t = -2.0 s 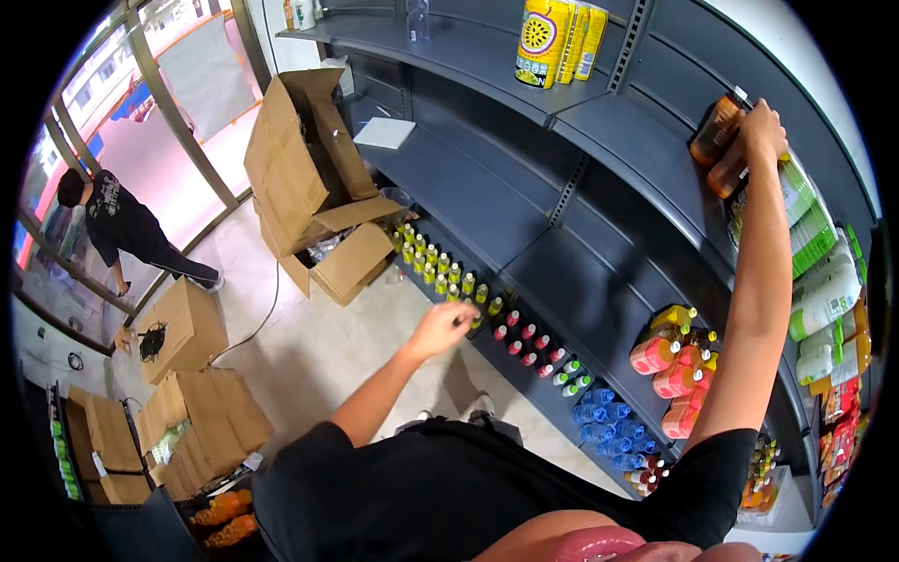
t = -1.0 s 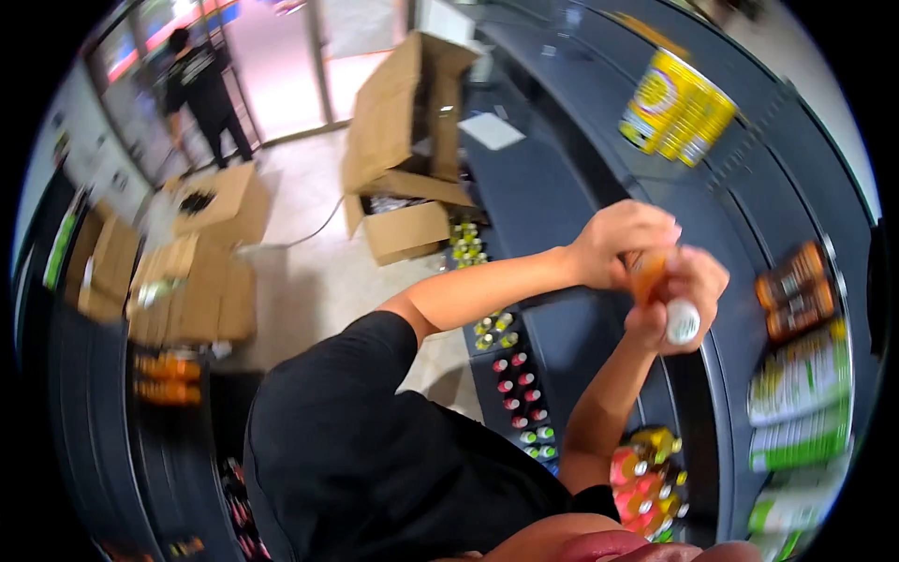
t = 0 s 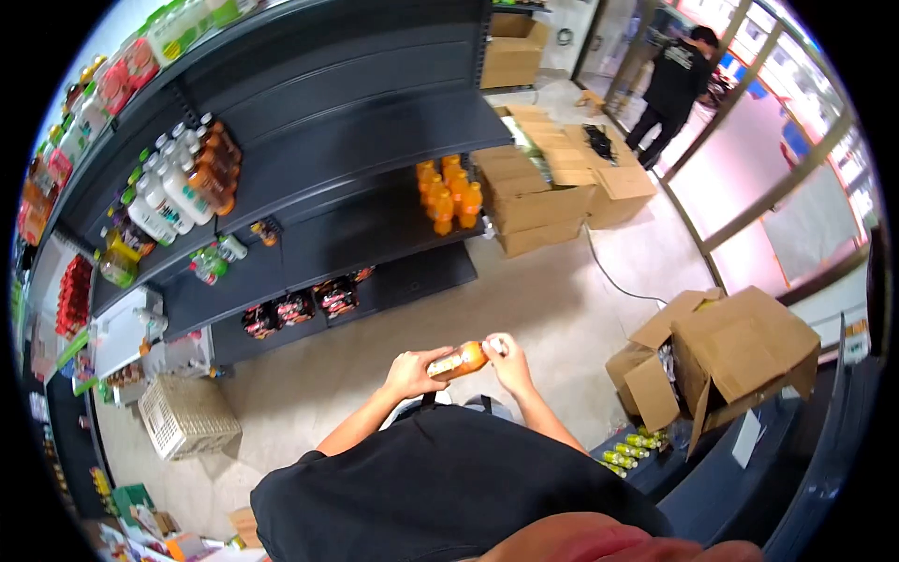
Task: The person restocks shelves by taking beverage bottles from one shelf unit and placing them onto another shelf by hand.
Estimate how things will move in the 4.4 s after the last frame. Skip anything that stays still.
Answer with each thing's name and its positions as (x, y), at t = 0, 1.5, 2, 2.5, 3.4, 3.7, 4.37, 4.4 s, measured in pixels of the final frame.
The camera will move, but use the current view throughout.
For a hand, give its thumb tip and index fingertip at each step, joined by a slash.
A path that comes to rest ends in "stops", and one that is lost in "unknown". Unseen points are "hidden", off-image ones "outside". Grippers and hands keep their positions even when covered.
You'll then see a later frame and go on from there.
amber tea bottle with white cap: (462, 361) (245, 133) (236, 129) (234, 130) hidden hidden hidden hidden
left hand: (445, 383)/(450, 349) (259, 161)/(249, 153) (258, 152)/(248, 144) (259, 151)/(250, 142) (547, 347)/(558, 355) (632, 361)/(637, 367) (657, 503)/(655, 508) (660, 513)/(659, 517)
right hand: (485, 346)/(487, 341) (234, 144)/(247, 127) (238, 144)/(250, 128) (409, 298)/(412, 300) (512, 392)/(510, 392) (500, 442)/(496, 442) (554, 511)/(556, 510) (565, 529)/(566, 528)

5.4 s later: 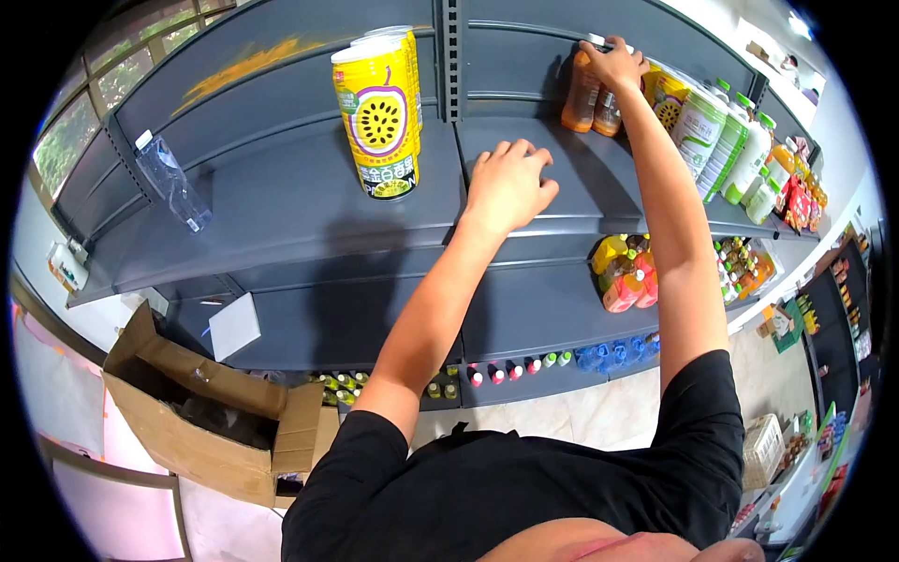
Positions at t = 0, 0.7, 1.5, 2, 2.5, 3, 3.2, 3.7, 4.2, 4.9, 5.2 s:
amber tea bottle with white cap: (582, 87) (561, 100) (569, 126) (610, 157) (612, 426) (643, 517) (661, 541) (707, 555) outside hidden hidden
left hand: (544, 181)/(542, 162) (548, 179)/(541, 143) (579, 176)/(543, 148) (581, 204)/(578, 154) (600, 412)/(607, 400) (666, 491)/(656, 502) (681, 527)/(681, 524) (727, 539)/(730, 538) outside unknown
right hand: (580, 45)/(605, 37) (580, 49)/(596, 59) (579, 58)/(582, 59) (646, 131)/(647, 126) (659, 458)/(653, 441) (668, 557)/(669, 540) outside outside outside unknown

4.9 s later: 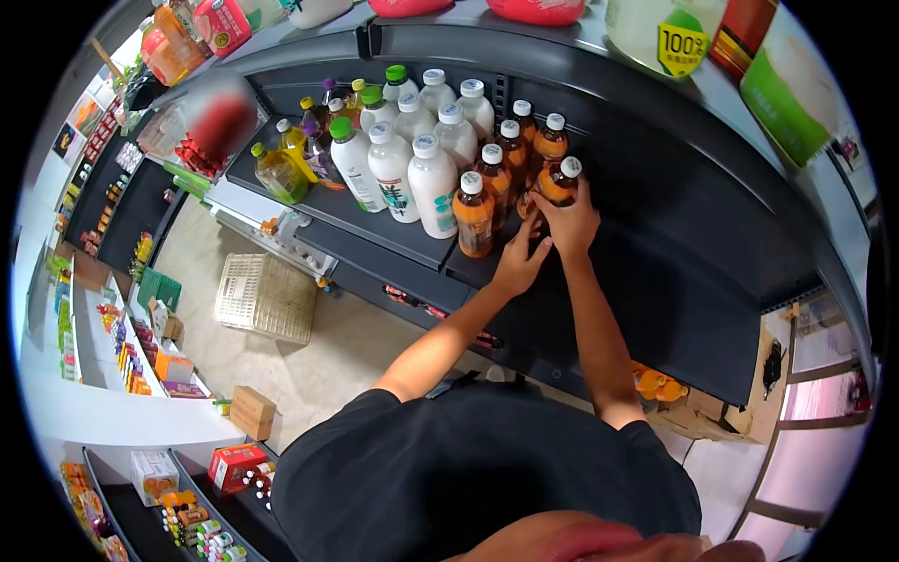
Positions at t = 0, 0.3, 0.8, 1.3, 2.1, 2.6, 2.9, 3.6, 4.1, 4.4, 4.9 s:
amber tea bottle with white cap: (553, 188) (536, 169) stops
left hand: (550, 239)/(538, 211) (540, 230)/(537, 207) (543, 243)/(544, 222) (552, 290)/(558, 287) outside outside outside unknown
right hand: (534, 195)/(573, 170) (518, 183)/(555, 153) (533, 199)/(574, 182) (497, 466)/(502, 469) (409, 530)/(415, 530) outside outside unknown

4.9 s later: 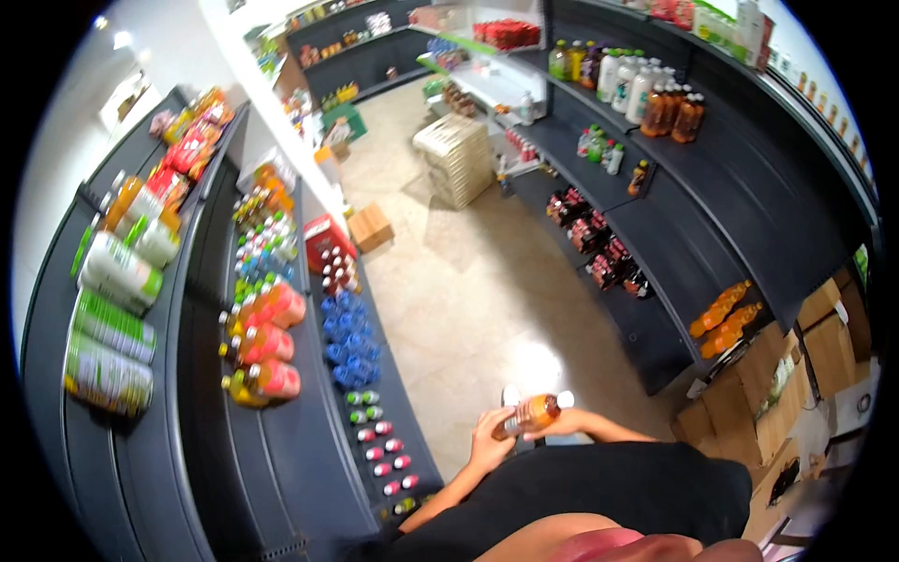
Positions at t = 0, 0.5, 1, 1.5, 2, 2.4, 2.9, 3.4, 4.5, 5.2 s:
amber tea bottle with white cap: (532, 414) (595, 279) (650, 239) (678, 132) (675, 117) stops
left hand: (509, 433)/(511, 408) (578, 303)/(578, 276) (633, 247)/(640, 228) (662, 154)/(664, 138) (674, 149)/(673, 134) (638, 159)/(642, 158) (505, 303)/(503, 308) (521, 321)/(521, 326) (396, 222)/(396, 226) (356, 187)/(357, 190)
right hand: (523, 439)/(516, 422) (587, 294)/(585, 283) (634, 247)/(643, 240) (668, 135)/(677, 135) (669, 120)/(680, 123) (670, 132)/(678, 132) (568, 192)/(561, 192) (538, 224)/(539, 228) (440, 176)/(441, 181) (288, 105)/(285, 105)

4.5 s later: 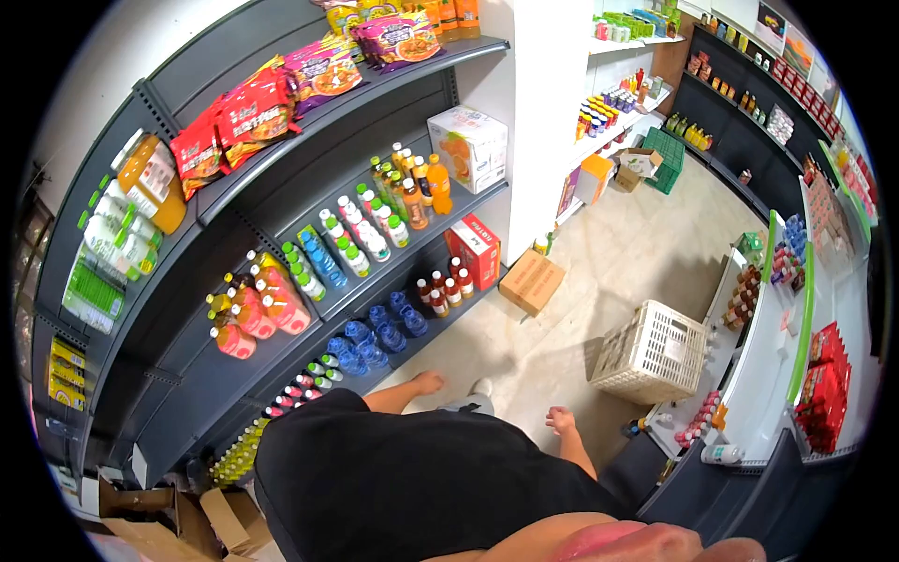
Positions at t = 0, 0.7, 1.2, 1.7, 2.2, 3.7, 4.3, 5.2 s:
orange juice bottle with orange label: hidden (464, 7) (465, 10) (498, 13) (518, 91) (462, 447) outside hidden
left hand: (445, 387)/(446, 385) (497, 293)/(499, 293) (500, 251)/(499, 248) (494, 86)/(485, 69) (510, 96)/(500, 81) (474, 428)/(462, 457) (420, 559)/outside outside
right hand: (549, 410)/(549, 409) (528, 113)/(528, 106) outside (496, 19)/(495, 8) (523, 101)/(525, 86) (458, 448)/(445, 456) outside outside

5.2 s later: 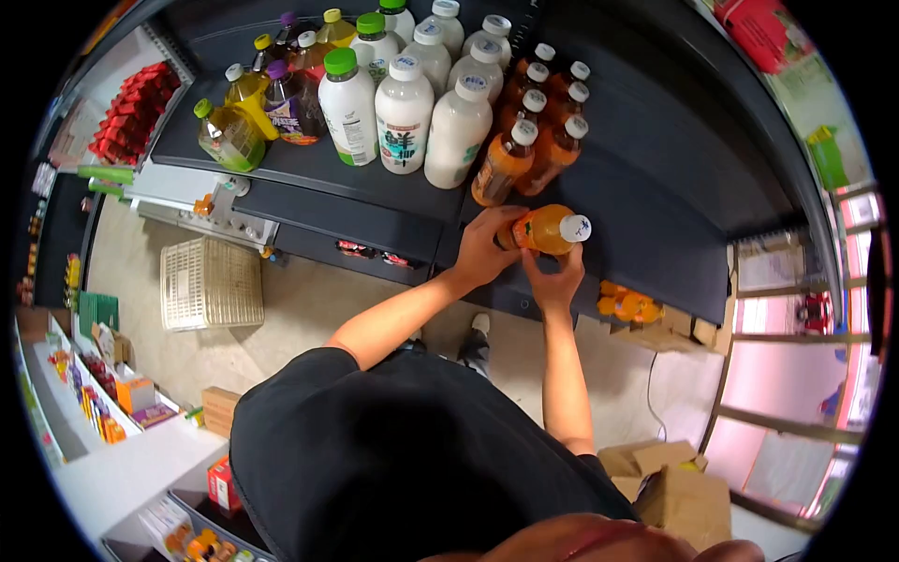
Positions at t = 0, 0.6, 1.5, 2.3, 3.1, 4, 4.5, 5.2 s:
orange juice bottle with orange label: (542, 230) (559, 188) (597, 206) (601, 119) (599, 150) hidden hidden hidden
left hand: (526, 251)/(523, 212) (536, 224)/(524, 182) (565, 261)/(561, 216) (583, 187)/(584, 164) (383, 449)/(385, 447) (288, 441)/(288, 437) (255, 455)/(256, 454) unknown
right hand: (522, 250)/(556, 224) (536, 215)/(555, 196) (561, 222)/(584, 201) (578, 133)/(596, 122) (388, 321)/(378, 310) (277, 308)/(281, 313) (205, 366)/(209, 364) (149, 417)/(153, 416)

